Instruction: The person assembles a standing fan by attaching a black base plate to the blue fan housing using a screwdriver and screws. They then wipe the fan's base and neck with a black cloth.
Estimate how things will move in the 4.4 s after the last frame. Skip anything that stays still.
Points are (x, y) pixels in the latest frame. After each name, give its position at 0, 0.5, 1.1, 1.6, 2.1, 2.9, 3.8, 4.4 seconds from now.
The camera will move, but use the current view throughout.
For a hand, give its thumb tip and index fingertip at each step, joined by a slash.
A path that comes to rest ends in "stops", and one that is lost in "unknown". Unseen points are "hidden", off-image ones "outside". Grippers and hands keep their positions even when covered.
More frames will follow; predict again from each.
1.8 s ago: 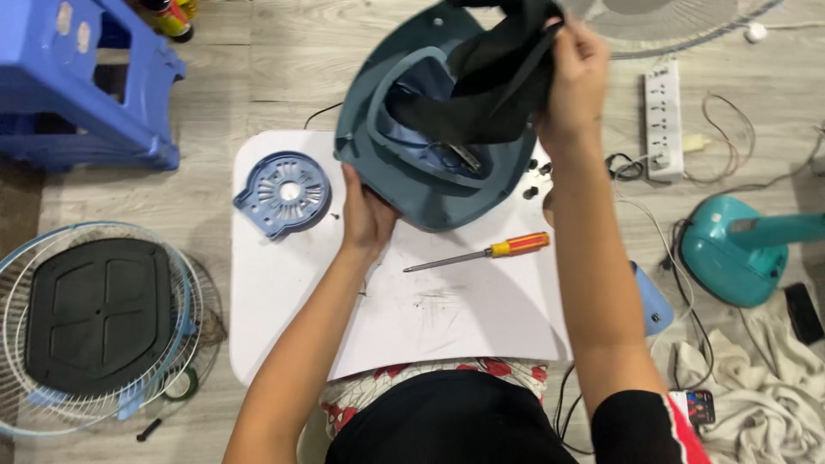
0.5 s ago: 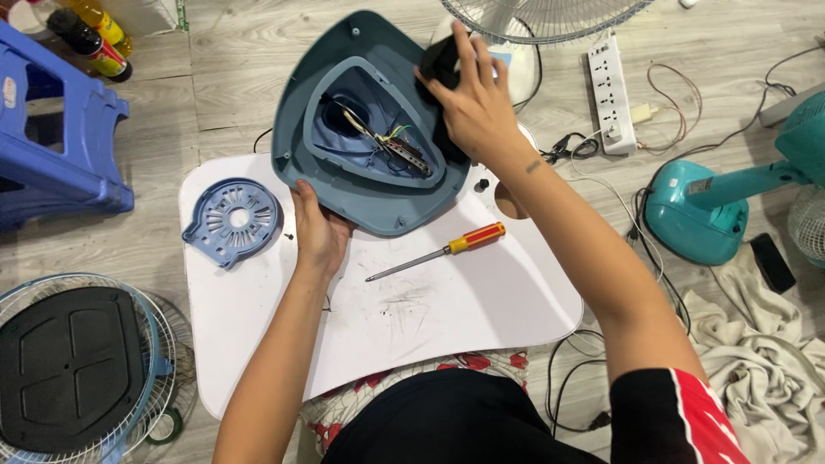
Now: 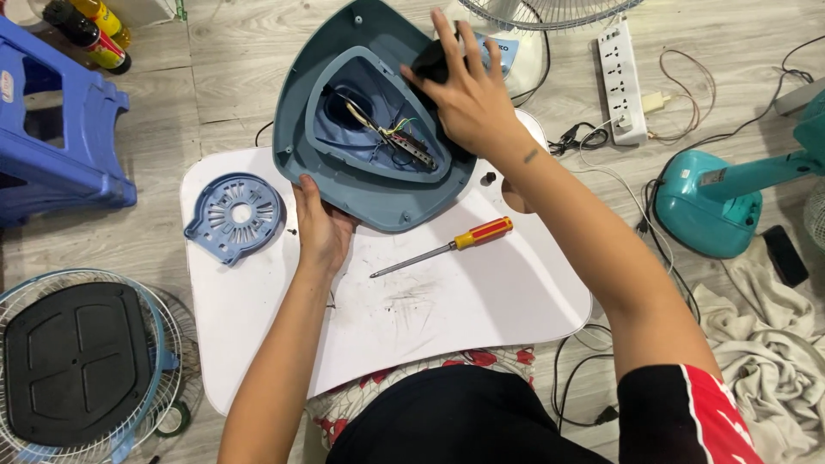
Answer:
black cloth: (436, 64) (426, 51) (400, 41) (378, 41) (402, 75) (382, 99) (437, 90) (468, 285)
left hand: (303, 178)/(304, 155) (301, 178)/(306, 155) (301, 177)/(308, 154) (302, 176)/(309, 153) (303, 174)/(310, 151) (302, 176)/(307, 153) (295, 183)/(299, 161) (335, 243)/(292, 205)
right hand: (433, 88)/(404, 61) (429, 71)/(422, 67) (407, 76)/(393, 60) (392, 52)/(368, 35) (314, 94)/(311, 87) (392, 75)/(373, 39) (433, 89)/(417, 81) (474, 255)/(467, 236)

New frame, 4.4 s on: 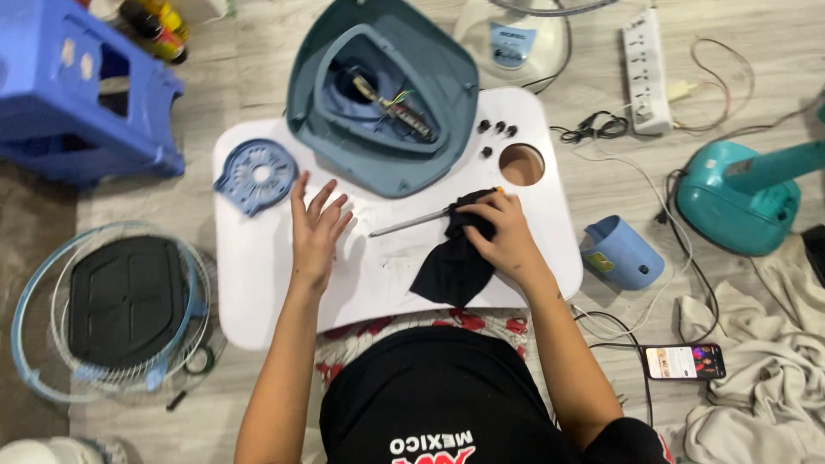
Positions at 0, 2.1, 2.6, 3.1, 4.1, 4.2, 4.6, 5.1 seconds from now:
black base plate: (126, 300) (130, 309) hidden hidden (477, 226) (489, 227) (465, 164) (390, 81)
left hand: (337, 208)/(303, 174) (198, 323)/(168, 310) (110, 297)/(103, 299) unknown
right hand: (465, 230)/(459, 211) (479, 238)/(475, 215) (474, 241)/(469, 220) (468, 232)/(466, 208) (594, 220)/(567, 201) (596, 235)/(577, 211) (538, 184)/(565, 141) (464, 71)/(462, 30)

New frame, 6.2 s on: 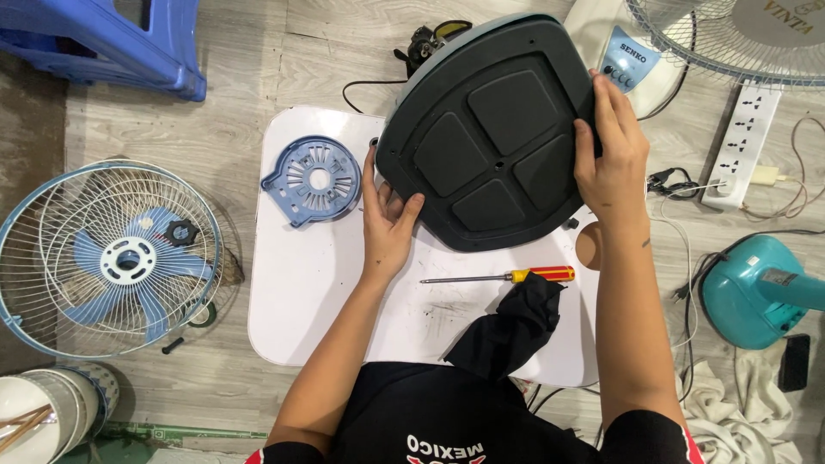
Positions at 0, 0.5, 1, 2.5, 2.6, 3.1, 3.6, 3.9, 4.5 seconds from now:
blue-grey fan base housing: (419, 77) (423, 77) (428, 75) (430, 76) (431, 75) (434, 76) (454, 67) hidden hidden
black base plate: (490, 139) (487, 147) (484, 150) (485, 154) (483, 153) (486, 156) stops
left hand: (420, 196)/(371, 150) (411, 185)/(375, 143) (400, 178)/(374, 148) (405, 173)/(376, 141) (410, 175)/(375, 142) (415, 135)/(399, 97) (421, 104)/(424, 80) (521, 37)/(491, 34) (514, 47)/(498, 62)
right hand: (580, 123)/(593, 78) (578, 125)/(589, 79) (572, 125)/(587, 88) (577, 126)/(591, 92) (571, 123)/(584, 89) (567, 124)/(580, 89) (567, 128)/(579, 94) (564, 137)/(572, 95) (559, 141)/(567, 96)

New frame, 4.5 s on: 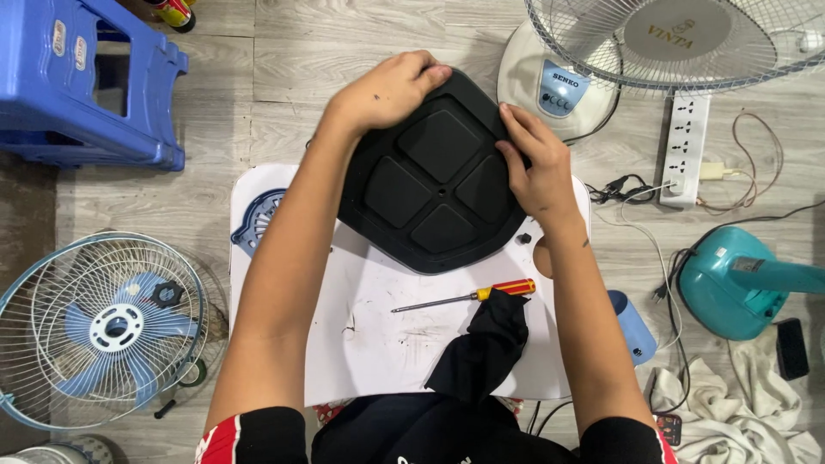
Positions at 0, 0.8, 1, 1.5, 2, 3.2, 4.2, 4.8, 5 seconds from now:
blue-grey fan base housing: hidden hidden hidden hidden (458, 80) (396, 90) (419, 256) (414, 279) (412, 273)
black base plate: (434, 174) (438, 169) (436, 171) (438, 172) (442, 174) (439, 171) (427, 159) (418, 182) (423, 179)
left hand: (444, 68)/(436, 81) (449, 52)/(432, 68) (449, 53)/(434, 75) (444, 46)/(427, 69) (464, 33)/(438, 82) (390, 121)/(372, 74) (328, 130)/(305, 99) (339, 186)/(291, 166) (353, 202)/(295, 185)
right hand: (502, 147)/(499, 105) (522, 95)/(518, 136) (511, 94)/(516, 135) (480, 62)/(501, 99) (479, 54)/(473, 105) (486, 87)/(493, 108) (499, 205)/(516, 154) (505, 211)/(528, 161) (536, 196)/(543, 161)

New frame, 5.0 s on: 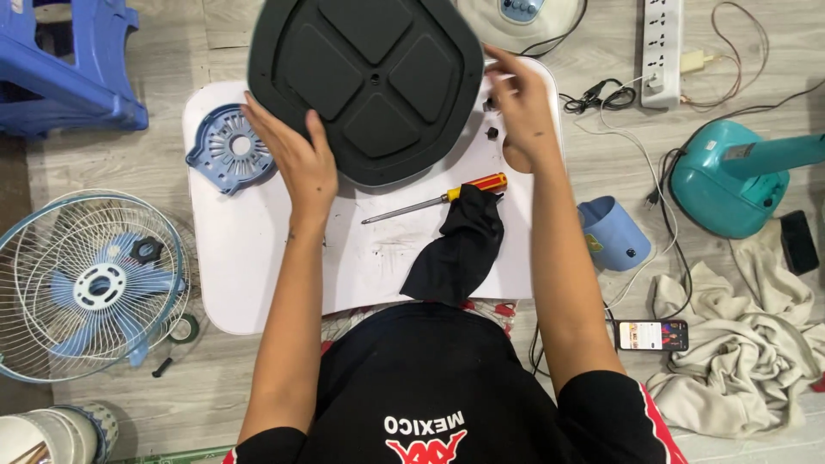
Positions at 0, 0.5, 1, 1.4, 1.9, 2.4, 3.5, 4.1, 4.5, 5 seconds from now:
red and yellow screwdriver: (445, 197) (445, 197) (445, 197) (445, 197) (459, 192) (457, 181) (504, 190) (472, 200) (465, 206) (435, 212)
black rubber foot with screw: (525, 114) (539, 107) (439, 226) (310, 211) (346, 208) (389, 171) (393, 168) stops
left hand: (310, 114)/(251, 99) (329, 137)/(263, 106) (445, 240)/(450, 218) (318, 216)/(324, 201) (351, 214)/(351, 194) (389, 178)/(391, 162) (390, 175)/(393, 159) stops
right hand: (486, 85)/(487, 45) (530, 116)/(531, 95) (448, 227)/(447, 215) (475, 229)/(468, 209) (494, 191)/(483, 166) (486, 183)/(481, 159) (523, 200)/(538, 179) (477, 220)/(501, 205) (468, 226)/(489, 211) (437, 241)/(448, 232)

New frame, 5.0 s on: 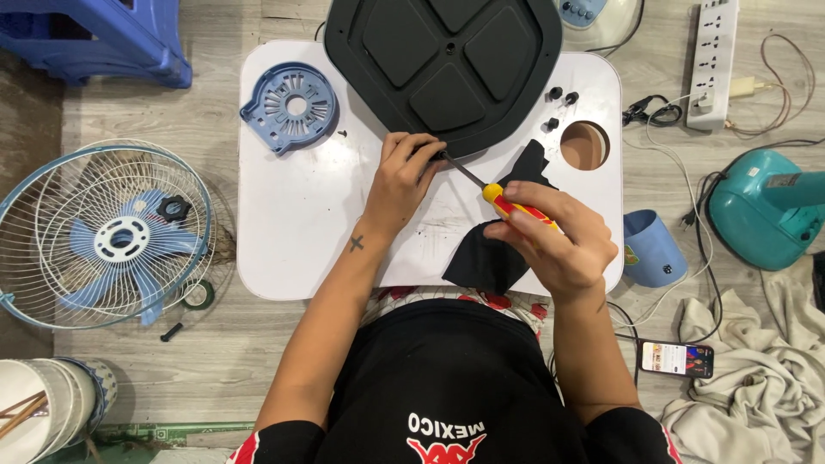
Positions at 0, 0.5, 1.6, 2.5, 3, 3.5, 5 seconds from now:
red and yellow screwdriver: (495, 195) (486, 191) (482, 195) (478, 194) (474, 197) (480, 199) (499, 189)
left hand: (440, 160)/(444, 145) (441, 158)/(445, 142) (438, 153)/(445, 140) (437, 152)/(445, 139) (436, 152)/(443, 139) (436, 153)/(443, 140) (423, 143)/(410, 124)
right hand: (495, 224)/(515, 211) (500, 229)/(512, 199) (488, 224)/(493, 222) (479, 229)/(491, 210) (481, 228)/(472, 233) (474, 235)/(480, 232) (485, 245)/(506, 225)

